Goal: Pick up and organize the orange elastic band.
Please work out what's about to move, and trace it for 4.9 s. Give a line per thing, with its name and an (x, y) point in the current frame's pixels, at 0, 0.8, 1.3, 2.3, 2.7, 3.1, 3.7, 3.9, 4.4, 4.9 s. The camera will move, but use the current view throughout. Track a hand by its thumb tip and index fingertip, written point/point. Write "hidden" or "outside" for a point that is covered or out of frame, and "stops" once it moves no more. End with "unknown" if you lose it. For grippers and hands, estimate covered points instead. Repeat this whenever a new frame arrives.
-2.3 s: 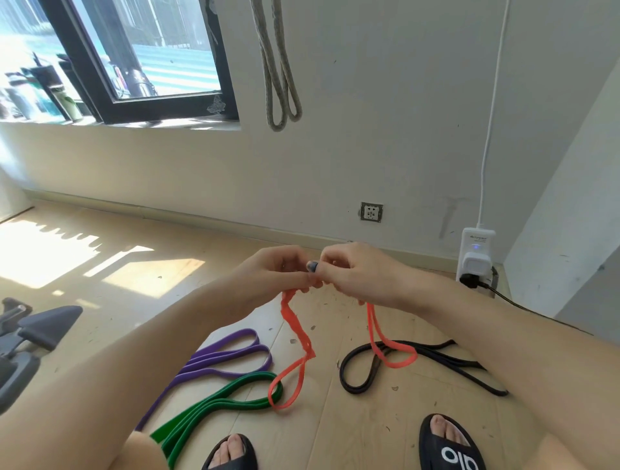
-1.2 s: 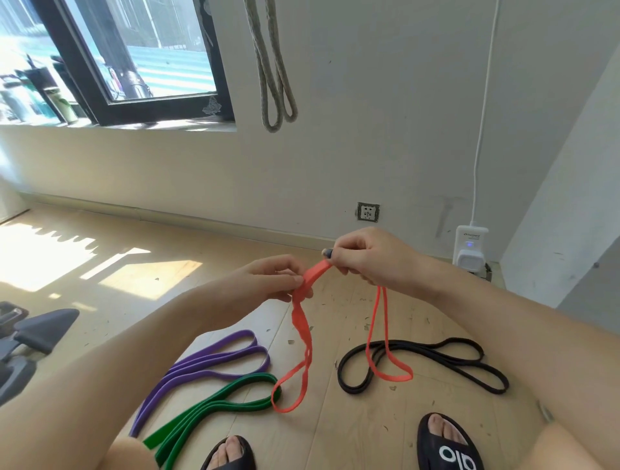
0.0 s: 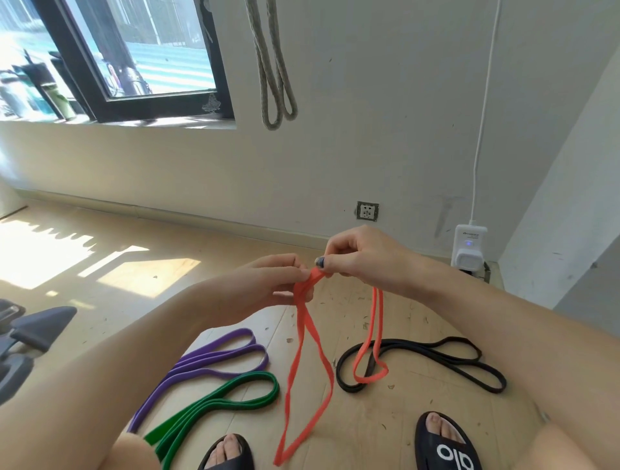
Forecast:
orange elastic band: (310, 280) (315, 273) (318, 270) (317, 265) (312, 268) (311, 277) (318, 258) (319, 258) (321, 265) (317, 259)
left hand: (311, 275)/(311, 289) (308, 269)/(310, 266) (312, 258)/(319, 264) (301, 267)/(305, 280) (305, 263)/(309, 268) (313, 268)/(318, 283) (305, 263)/(312, 273) (303, 262)/(307, 264) (300, 269)/(315, 274) (300, 266)/(306, 275)
right hand: (314, 260)/(326, 277) (325, 252)/(334, 271) (318, 251)/(331, 284) (324, 247)/(338, 276) (315, 250)/(331, 277) (314, 256)/(332, 280) (326, 234)/(341, 262) (326, 236)/(340, 264) (329, 251)/(338, 274) (324, 236)/(338, 266)

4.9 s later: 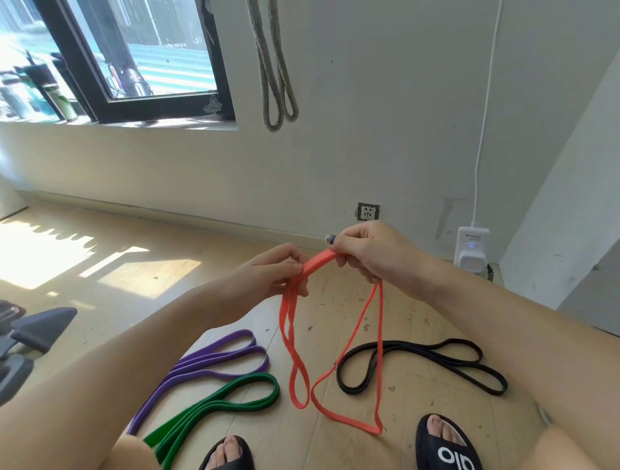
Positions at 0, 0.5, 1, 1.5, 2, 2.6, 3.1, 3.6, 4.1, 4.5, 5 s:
orange elastic band: (318, 261) (315, 273) (317, 275) (315, 279) (311, 274) (313, 273) (315, 279) (305, 278) stops
left hand: (301, 268)/(307, 277) (312, 264)/(318, 270) (310, 271)/(307, 277) (307, 279)/(306, 284) (310, 270)/(310, 276) (308, 271)/(307, 276) (308, 277)/(311, 281) (307, 268)/(313, 274) (298, 272)/(302, 284) (303, 274)/(305, 282) (296, 275)/(301, 289)
right hand: (325, 238)/(339, 268) (316, 253)/(327, 281) (315, 260)/(324, 284) (311, 263)/(322, 287) (313, 259)/(326, 284) (316, 251)/(324, 280) (313, 262)/(319, 280) (306, 262)/(327, 284) (313, 257)/(338, 282) (308, 264)/(318, 294) (315, 259)/(325, 288)

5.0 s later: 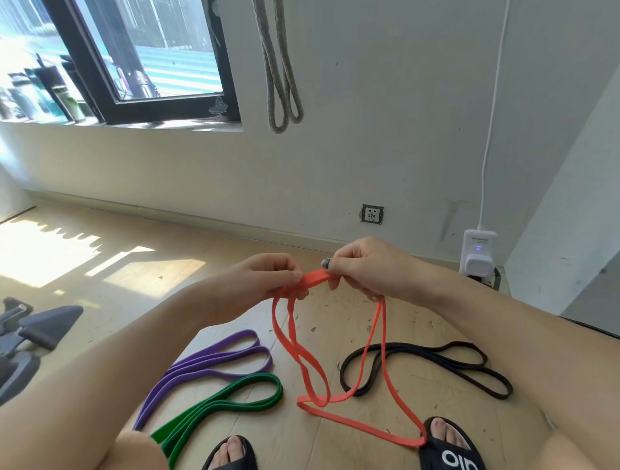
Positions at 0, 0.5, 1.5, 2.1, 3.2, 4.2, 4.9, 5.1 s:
left hand: (301, 275)/(306, 289) (306, 269)/(310, 269) (304, 275)/(308, 284) (310, 275)/(313, 283) (300, 282)/(303, 289) (297, 278)/(302, 289) (307, 280)/(309, 285) (294, 277)/(300, 283)
right hand: (321, 260)/(331, 289) (317, 259)/(322, 285) (319, 261)/(329, 284) (315, 261)/(326, 289) (319, 262)/(328, 293) (317, 263)/(330, 288) (312, 275)/(324, 301) (325, 256)/(340, 279)

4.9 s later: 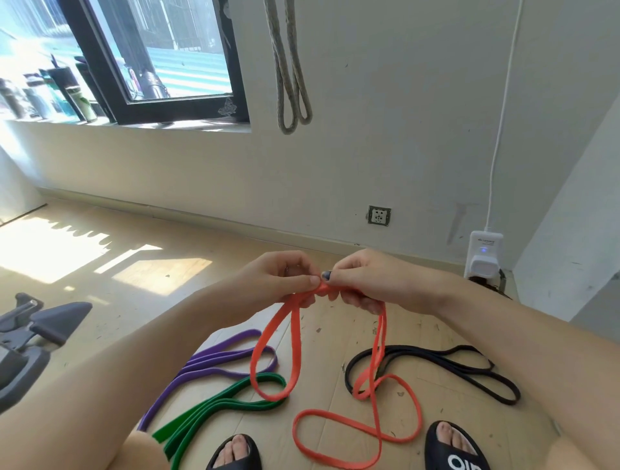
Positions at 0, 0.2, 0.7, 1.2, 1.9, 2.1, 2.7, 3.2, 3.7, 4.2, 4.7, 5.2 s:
orange elastic band: (325, 290) (328, 270) (386, 322) (386, 326) (396, 327) (398, 326) (394, 326) (387, 327) (377, 323) (349, 266) (363, 316) (340, 271)
left hand: (316, 280)/(318, 285) (303, 277)/(309, 283) (309, 275)/(318, 279) (311, 278)/(317, 282) (291, 285)/(290, 280) (287, 278)/(285, 274) (294, 287)/(297, 262) (308, 279)/(306, 288) (320, 302)/(326, 294) (279, 277)/(280, 285) (326, 282)/(322, 273) (322, 277)/(323, 276)
right hand: (321, 275)/(333, 302) (335, 256)/(349, 280) (331, 260)/(346, 282) (329, 266)/(342, 289) (345, 253)/(356, 277) (349, 252)/(356, 276) (343, 257)/(351, 277) (329, 290)/(340, 302) (329, 286)/(334, 297) (362, 276)/(359, 278) (343, 273)/(338, 279) (340, 280)/(338, 278)

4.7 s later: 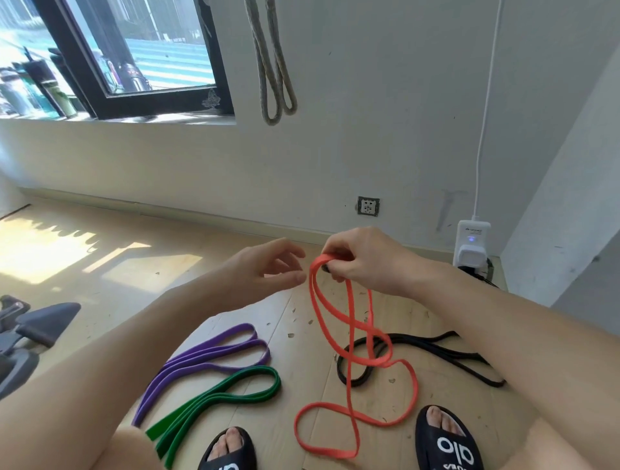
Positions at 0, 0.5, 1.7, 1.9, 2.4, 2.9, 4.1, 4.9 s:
orange elastic band: (347, 305) (324, 261) (321, 255) (317, 251) (320, 233) (318, 296) (317, 296) (311, 294)
left hand: (309, 273)/(306, 264) (305, 268)/(307, 267) (290, 298)/(291, 283) (301, 269)/(305, 270) (303, 287)/(311, 276) (315, 267)/(320, 256) (336, 261)/(335, 247) (323, 262)/(326, 262)
right hand: (327, 263)/(322, 269) (324, 270)/(321, 269) (325, 262)/(318, 245) (319, 259)/(314, 240) (321, 242)/(311, 233) (303, 232)/(302, 224) (307, 218)/(303, 213) (315, 216)/(311, 206)

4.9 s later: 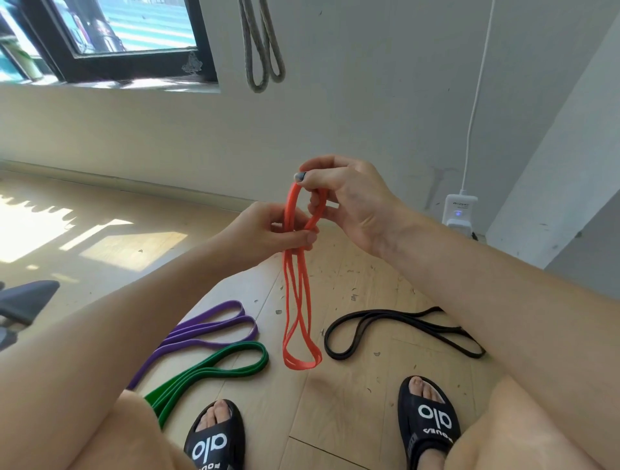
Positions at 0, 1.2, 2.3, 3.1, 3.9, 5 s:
orange elastic band: (297, 266) (271, 260) (295, 262) (293, 228) (286, 275) (303, 224)
left hand: (311, 233)/(314, 234) (304, 237)/(304, 241) (308, 250)/(312, 246) (295, 242)/(299, 243) (304, 247)/(303, 265) (306, 245)/(305, 238)
right hand: (303, 185)/(299, 174) (314, 197)/(291, 191) (287, 183)/(309, 196) (329, 188)/(342, 203) (275, 209)/(290, 245) (299, 169)/(311, 199)

